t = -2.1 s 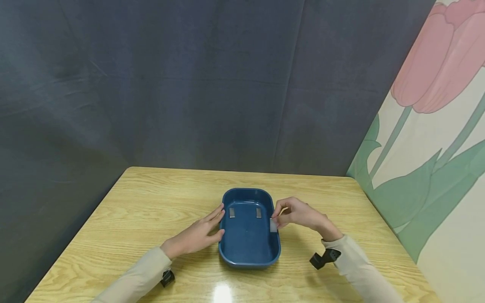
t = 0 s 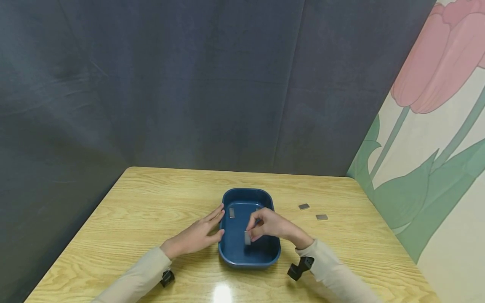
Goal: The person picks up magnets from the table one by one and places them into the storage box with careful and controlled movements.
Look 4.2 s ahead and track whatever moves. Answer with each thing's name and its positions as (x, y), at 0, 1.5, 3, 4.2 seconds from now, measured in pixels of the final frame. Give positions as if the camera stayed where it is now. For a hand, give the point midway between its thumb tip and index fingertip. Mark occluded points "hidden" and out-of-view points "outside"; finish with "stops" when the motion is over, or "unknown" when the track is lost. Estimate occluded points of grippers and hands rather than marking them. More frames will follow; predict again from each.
small gray rectangular magnet: (248, 238) (234, 252) stops
right hand: (254, 234) (239, 246) stops

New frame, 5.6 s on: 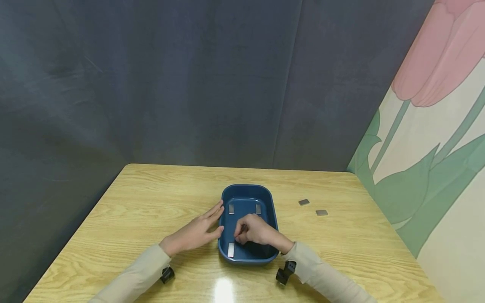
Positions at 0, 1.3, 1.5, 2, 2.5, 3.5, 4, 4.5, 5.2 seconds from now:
right hand: (243, 240) (251, 234) (251, 233) (256, 229) (263, 223) (272, 217) (276, 217) (283, 214) (291, 213)

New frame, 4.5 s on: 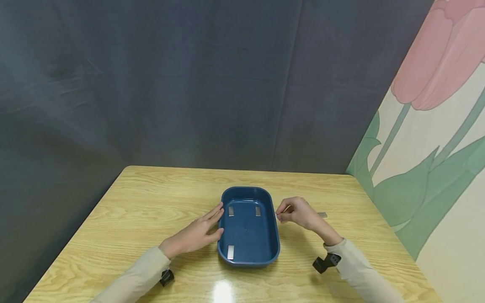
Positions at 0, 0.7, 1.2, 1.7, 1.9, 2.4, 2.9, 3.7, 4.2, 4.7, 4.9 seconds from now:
right hand: (283, 216) (290, 215) (294, 216) (298, 214) (300, 214) (304, 212) (307, 209) (316, 210) (319, 212) stops

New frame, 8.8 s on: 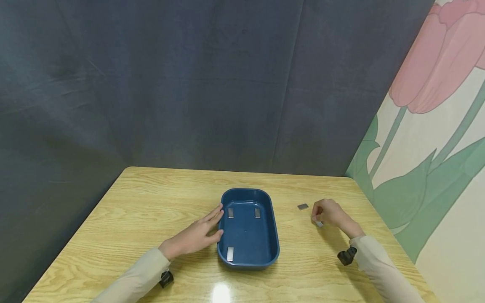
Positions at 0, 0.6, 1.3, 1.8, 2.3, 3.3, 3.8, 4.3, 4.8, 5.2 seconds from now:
small gray rectangular magnet: (319, 223) (316, 222) (313, 222) (310, 221) (307, 220) (303, 218) (301, 217) (298, 217) (296, 218) (293, 218)
right hand: (319, 219) (317, 218) (314, 218) (313, 217) (312, 216) (308, 214) (306, 214) (304, 213) (302, 215) (299, 215)

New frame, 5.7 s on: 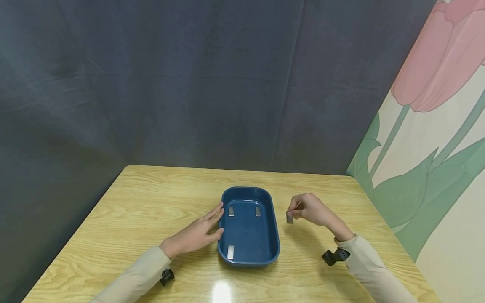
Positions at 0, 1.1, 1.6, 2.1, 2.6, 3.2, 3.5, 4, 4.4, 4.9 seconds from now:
small gray rectangular magnet: (289, 217) (277, 220) (273, 224) (270, 226) (269, 228) (268, 231) (267, 233) (266, 240) (265, 245) (264, 248)
right hand: (294, 215) (283, 216) (277, 221) (274, 224) (272, 224) (272, 226) (271, 231) (270, 238) (269, 243) (269, 244)

